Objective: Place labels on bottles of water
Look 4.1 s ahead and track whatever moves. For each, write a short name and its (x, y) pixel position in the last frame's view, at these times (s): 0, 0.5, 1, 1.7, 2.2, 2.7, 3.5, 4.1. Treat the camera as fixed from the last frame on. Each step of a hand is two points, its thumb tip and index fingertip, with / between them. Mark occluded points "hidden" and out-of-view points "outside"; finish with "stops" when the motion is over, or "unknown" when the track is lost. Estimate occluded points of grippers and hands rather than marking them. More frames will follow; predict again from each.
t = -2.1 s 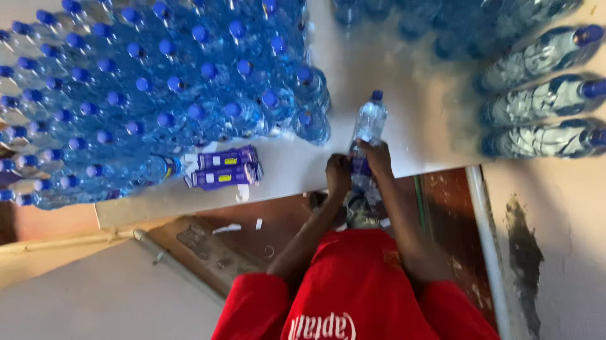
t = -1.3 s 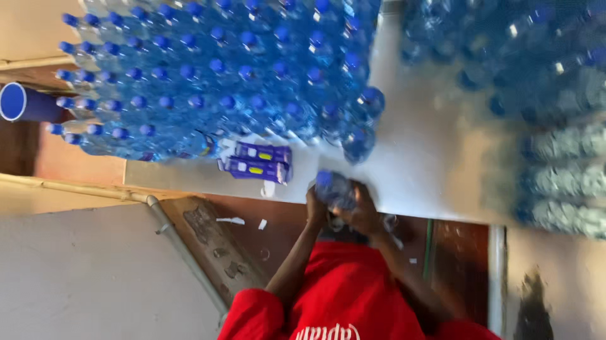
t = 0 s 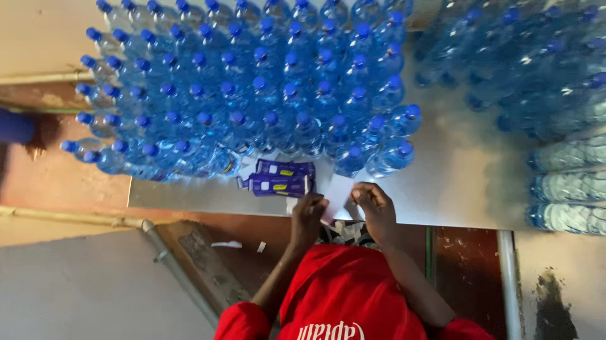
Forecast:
purple bottle label: (335, 197) (390, 196) (393, 206) (405, 203) (399, 210) (476, 200) (442, 211) (423, 204)
left hand: (327, 203)/(327, 205) (378, 202)/(374, 189) (397, 193)/(393, 190) (404, 189)/(411, 182) (410, 187)/(409, 188) (375, 200)/(374, 204) (438, 210)/(445, 216) (376, 167)/(381, 170)
right hand: (359, 197)/(354, 192) (403, 200)/(398, 201) (404, 204)/(398, 210) (415, 202)/(412, 200) (417, 201)/(412, 202) (537, 213)/(545, 216) (454, 216)/(456, 210) (460, 206)/(456, 211)

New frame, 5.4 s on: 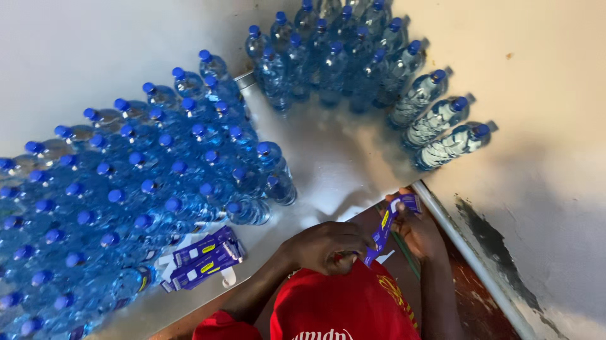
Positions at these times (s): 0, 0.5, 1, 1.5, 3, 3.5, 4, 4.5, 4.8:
water bottle with blue cap: (436, 123) (441, 121) (404, 137) (329, 183) (333, 181) (325, 187) (328, 185) (331, 195) (328, 205)
purple bottle label: (384, 227) (444, 202) (429, 224) (350, 180) (337, 205) (328, 213) (326, 213) (328, 225) (321, 240)
left hand: (360, 259)/(367, 263) (444, 141)/(426, 115) (420, 147)/(409, 133) (340, 181)/(321, 175) (321, 195)/(322, 200) (326, 206)/(324, 209) (311, 196)/(315, 203) (311, 200)/(316, 202) (298, 197)/(316, 209)
right hand: (398, 208)/(402, 191) (481, 230)/(484, 226) (462, 222)/(469, 216) (366, 180)/(379, 177) (352, 193)/(351, 195) (347, 190)/(345, 191) (320, 171)/(339, 173) (318, 192)/(331, 176) (315, 214)/(322, 193)

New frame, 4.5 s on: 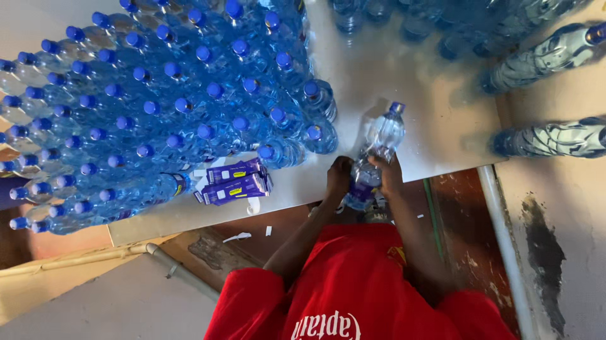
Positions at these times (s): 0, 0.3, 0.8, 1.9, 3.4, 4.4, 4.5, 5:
water bottle with blue cap: (376, 156) (369, 167) (346, 174) (270, 181) (244, 163) stops
purple bottle label: (363, 187) (350, 201) (331, 209) hidden hidden hidden hidden hidden
purple bottle label: hidden hidden hidden (221, 184) (235, 215) (259, 207) (260, 206) (308, 178)
left hand: (351, 154)/(357, 157) (338, 150)/(354, 166) (331, 206)/(322, 178) (247, 167)/(244, 149) (222, 201)/(224, 197) (245, 198)/(242, 200) (238, 195)/(242, 199) (265, 182)/(269, 185)
right hand: (362, 151)/(383, 133) (352, 174)/(367, 151) (326, 171)/(355, 161) (261, 195)/(277, 166) (243, 197)/(244, 199) (276, 191)/(276, 193) (277, 192)/(278, 192) (332, 176)/(334, 172)

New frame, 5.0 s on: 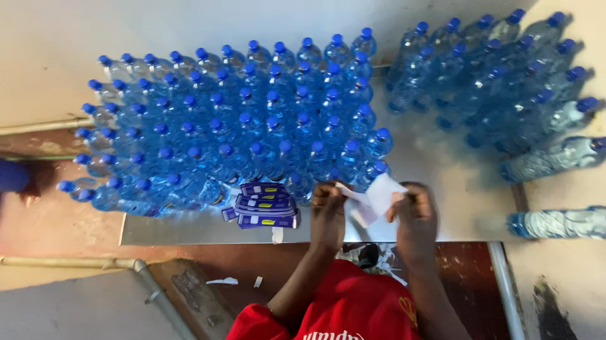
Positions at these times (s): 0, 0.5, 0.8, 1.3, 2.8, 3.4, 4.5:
water bottle with blue cap: (559, 224) (559, 224) (559, 224) (559, 224) (559, 224) (498, 218) (430, 194)
purple bottle label: (379, 198) (478, 227) (448, 229) (429, 210) (538, 277) (496, 262) (421, 220)
left hand: (340, 194)/(340, 199) (400, 247)/(397, 231) (444, 220)/(450, 224) (446, 218)/(456, 219) (545, 240)/(536, 198) (522, 225)/(526, 202) (414, 198)/(408, 206)
right hand: (401, 199)/(401, 198) (498, 235)/(502, 227) (468, 226)/(470, 216) (445, 224)/(477, 210) (577, 309)/(568, 318) (530, 280)/(540, 283) (442, 225)/(451, 224)

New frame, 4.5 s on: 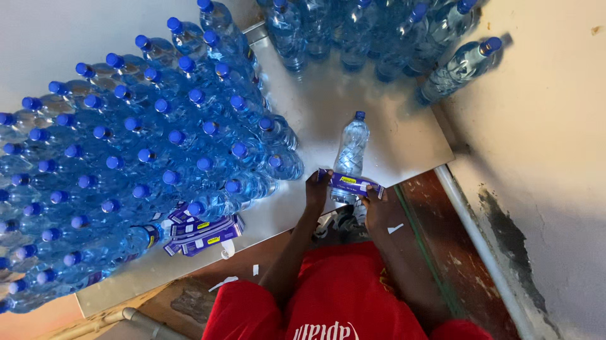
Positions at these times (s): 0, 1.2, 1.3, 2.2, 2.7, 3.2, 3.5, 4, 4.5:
water bottle with blue cap: (350, 157) (339, 161) (340, 163) (351, 170) (332, 136) (258, 95) (267, 90) stops
purple bottle label: (351, 184) (338, 187) (337, 190) (337, 200) hidden hidden hidden hidden hidden
purple bottle label: hidden hidden hidden hidden hidden (199, 240) (205, 236) (206, 242) (275, 227)
left hand: (337, 167)/(334, 177) (339, 198)/(332, 187) (330, 182)/(329, 180) (328, 160)/(342, 176) (301, 187)/(309, 200) (206, 236)/(191, 224) (216, 221)/(219, 213) (199, 237)/(199, 236) (262, 224)/(265, 213)
right hand: (371, 183)/(384, 173) (355, 182)/(357, 171) (347, 178)/(346, 176) (337, 182)/(346, 152) (309, 146)/(339, 118) (250, 120)/(254, 78) (277, 102)/(287, 79) (325, 170)/(330, 166) (282, 221)/(283, 223)

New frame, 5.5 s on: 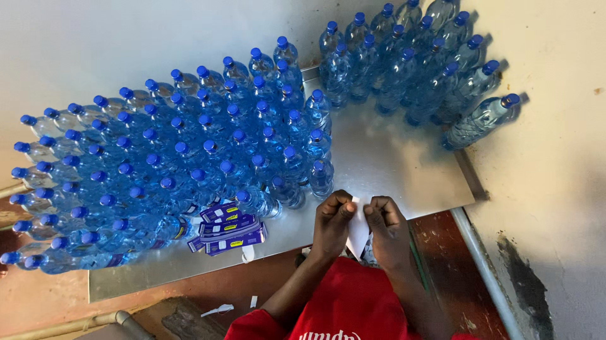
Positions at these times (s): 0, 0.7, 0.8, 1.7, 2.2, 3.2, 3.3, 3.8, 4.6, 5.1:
purple bottle label: (358, 229) (376, 191) (385, 211) (369, 218) (373, 224) (370, 213) (371, 210) (377, 203) (373, 227) (378, 243)
left hand: (353, 205)/(352, 213) (319, 190)/(301, 180) (381, 220)/(380, 213) (367, 208)/(363, 205) (375, 207)/(373, 211) (370, 202)/(367, 206) (365, 199)/(366, 201) (377, 202)/(373, 193) (377, 203)/(378, 195) (373, 209)/(375, 207)
right hand: (371, 210)/(366, 217) (393, 215)/(412, 193) (378, 227)/(390, 195) (383, 213)/(377, 219) (388, 213)/(380, 216) (372, 210)/(369, 216) (376, 207)/(372, 213) (382, 198)/(377, 203) (383, 200)/(378, 206) (381, 206)/(379, 209)

